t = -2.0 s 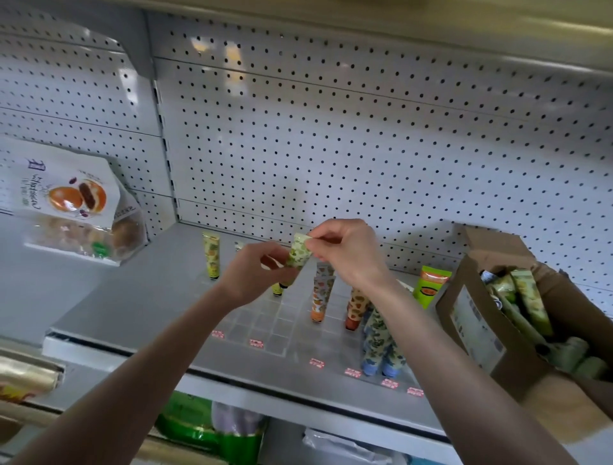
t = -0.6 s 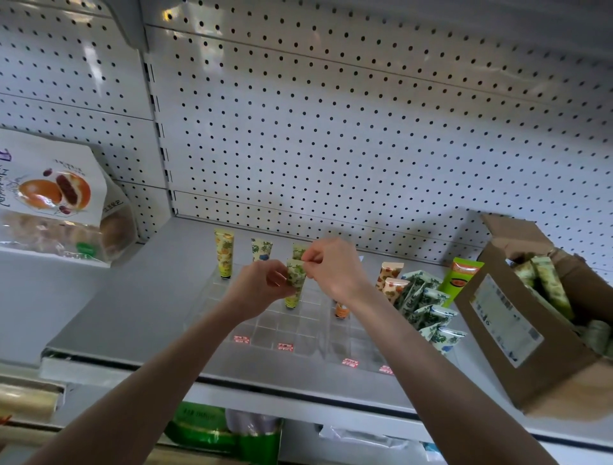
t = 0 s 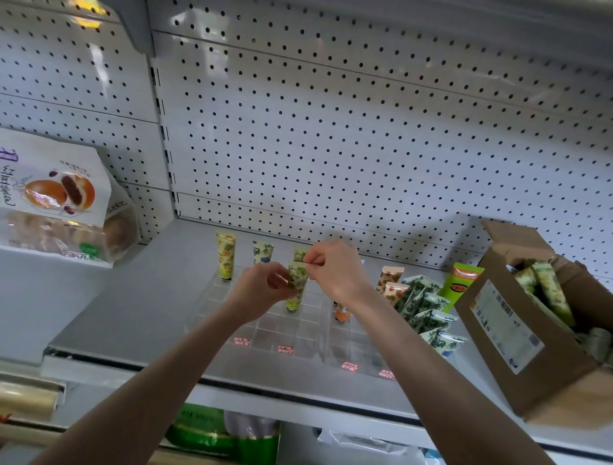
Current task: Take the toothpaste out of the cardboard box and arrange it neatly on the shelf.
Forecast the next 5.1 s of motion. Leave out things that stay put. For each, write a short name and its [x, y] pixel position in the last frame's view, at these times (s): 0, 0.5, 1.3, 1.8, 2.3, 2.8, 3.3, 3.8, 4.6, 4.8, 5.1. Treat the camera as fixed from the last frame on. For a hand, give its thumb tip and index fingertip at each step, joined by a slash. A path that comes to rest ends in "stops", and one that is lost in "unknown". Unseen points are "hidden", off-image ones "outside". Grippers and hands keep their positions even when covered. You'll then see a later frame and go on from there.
yellow-green patterned tube: [554, 293] [554, 293] [554, 293] [554, 293] [552, 281] [543, 246] [419, 260] [337, 274] [307, 282] [279, 274] [236, 268]
left hand: [297, 291]/[294, 279] [294, 286]/[287, 272] [406, 272]/[401, 262] [500, 293]/[495, 284] [489, 284]/[492, 279] [518, 293]/[504, 279] [430, 297]/[419, 288] [343, 297]/[343, 286] [314, 289]/[313, 284] [286, 277]/[283, 266] [236, 273]/[235, 262]
right hand: [313, 263]/[302, 263] [308, 258]/[305, 260] [440, 251]/[435, 254] [565, 287]/[569, 286] [535, 300]/[563, 311] [556, 246]/[554, 245] [440, 248]/[443, 244] [359, 253]/[352, 249] [325, 254]/[322, 258] [296, 249]/[291, 250] [250, 248]/[244, 245]

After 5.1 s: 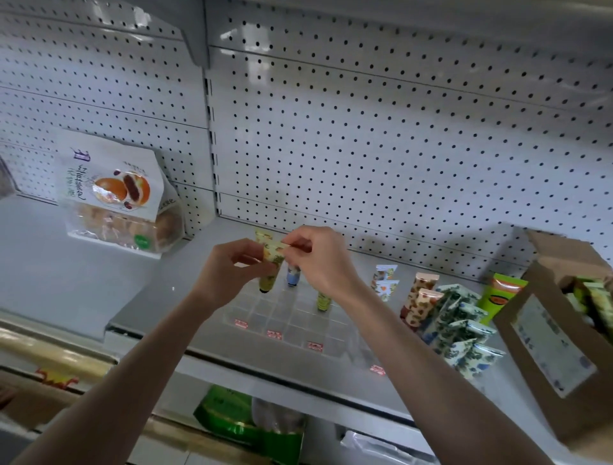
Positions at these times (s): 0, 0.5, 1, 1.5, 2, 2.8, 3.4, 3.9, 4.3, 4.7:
yellow-green patterned tube: [271, 265] [255, 263] [254, 267] stops
yellow-green patterned tube: [601, 307] [601, 307] [601, 307] [601, 307] [601, 307] [601, 307] [601, 307] outside outside [609, 278]
left hand: [272, 269]/[272, 258] [254, 263]/[252, 254] [254, 265]/[252, 257] [252, 268]/[254, 251] [251, 265]/[246, 246] [390, 244]/[388, 229] [612, 312]/[607, 297] [599, 312]/[605, 304] [610, 314]/[603, 297] [603, 329]/[587, 313]
right hand: [286, 246]/[281, 243] [265, 239]/[260, 237] [264, 240]/[259, 237] [261, 245]/[258, 240] [258, 241]/[260, 239] [434, 233]/[431, 233] outside [607, 313]/outside outside [594, 279]/[589, 272]

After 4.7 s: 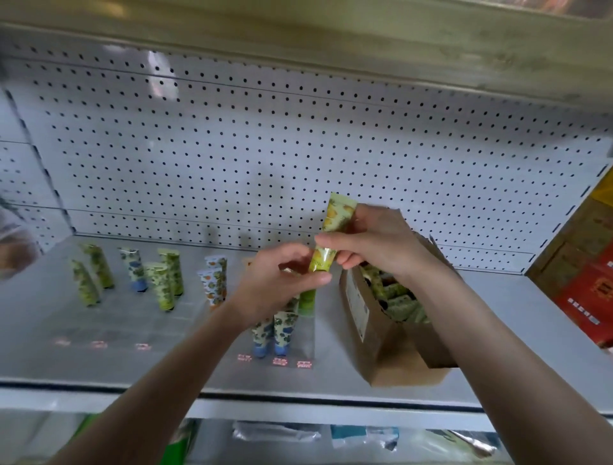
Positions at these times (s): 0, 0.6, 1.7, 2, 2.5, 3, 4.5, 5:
yellow-green patterned tube: [331, 234] [185, 254] [63, 288] [71, 295] stops
yellow-green patterned tube: hidden hidden hidden hidden hidden hidden [381, 276] [385, 258]
left hand: [330, 277]/[325, 266] [185, 279]/[180, 273] [58, 306]/[54, 294] [63, 309]/[63, 294] [54, 300]/[50, 283] [35, 267]/[29, 248] [367, 273]/[365, 258] [354, 271]/[354, 259]
right hand: [313, 237]/[322, 232] [181, 231]/[184, 230] [39, 264]/[39, 262] [50, 272]/[50, 272] [50, 271]/[55, 266] [90, 234]/[83, 239] [381, 274]/[388, 275] [386, 271]/[390, 271]

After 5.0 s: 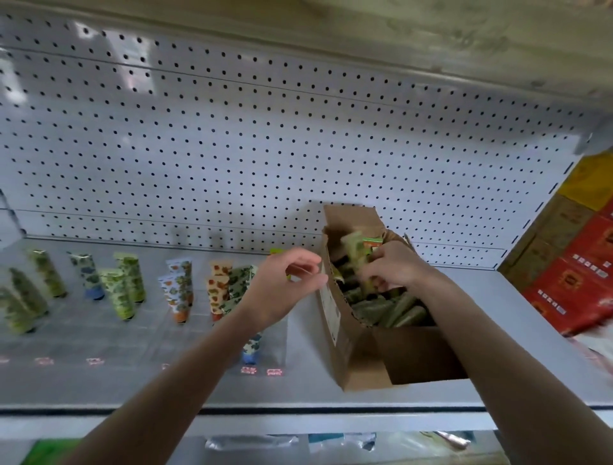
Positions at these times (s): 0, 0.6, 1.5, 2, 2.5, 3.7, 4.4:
yellow-green patterned tube: [359, 259] [294, 236] [53, 284] [3, 307] [8, 324] outside outside
left hand: [325, 274]/[325, 261] [275, 280]/[275, 269] [26, 309]/[2, 304] outside outside outside [142, 262]/[136, 246]
right hand: [360, 272]/[364, 272] [278, 246]/[275, 242] [6, 258]/[12, 257] outside outside outside [188, 245]/[179, 242]

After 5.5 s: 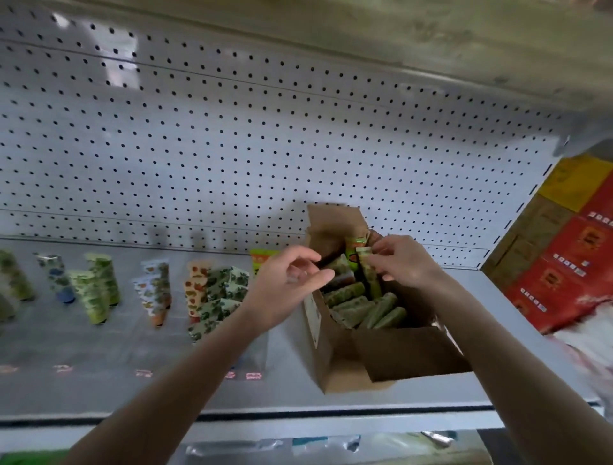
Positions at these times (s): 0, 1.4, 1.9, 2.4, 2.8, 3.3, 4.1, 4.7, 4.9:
yellow-green patterned tube: [370, 271] [348, 241] [198, 246] [19, 258] outside outside [11, 272] [25, 276] [27, 278]
left hand: [331, 270]/[323, 258] [330, 279]/[322, 257] [197, 286]/[194, 282] [22, 274]/[21, 269] outside outside outside outside [1, 246]/outside
right hand: [362, 256]/[370, 255] [331, 224]/[343, 226] [189, 222]/[191, 232] [13, 226]/[10, 220] outside outside outside [7, 247]/[12, 246] [6, 249]/[13, 247]

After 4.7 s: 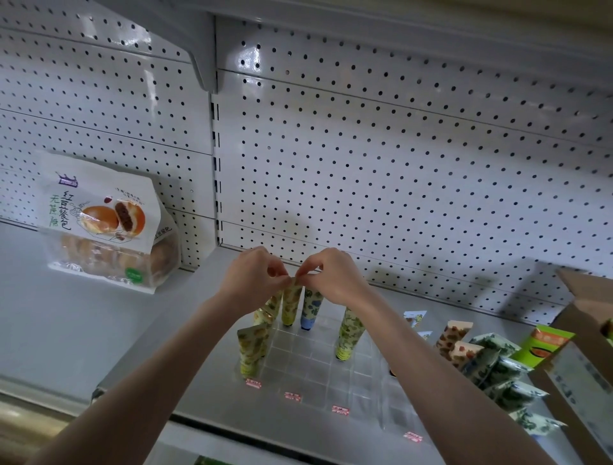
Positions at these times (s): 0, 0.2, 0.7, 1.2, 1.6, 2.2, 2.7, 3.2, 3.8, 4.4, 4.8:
green patterned tube: outside outside outside outside outside outside outside outside outside [526, 334] [410, 332]
left hand: [292, 270]/[288, 271] [294, 275]/[287, 275] [292, 270]/[287, 269] [388, 271]/[385, 269] [528, 329]/[521, 312] outside outside outside outside [515, 314]/[504, 320] [414, 305]/[412, 308]
right hand: [292, 275]/[292, 274] [291, 277]/[292, 275] [311, 260]/[309, 258] [417, 259]/[416, 255] [590, 302]/[585, 298] outside outside outside outside [544, 377]/[561, 365] [405, 362]/[410, 353]

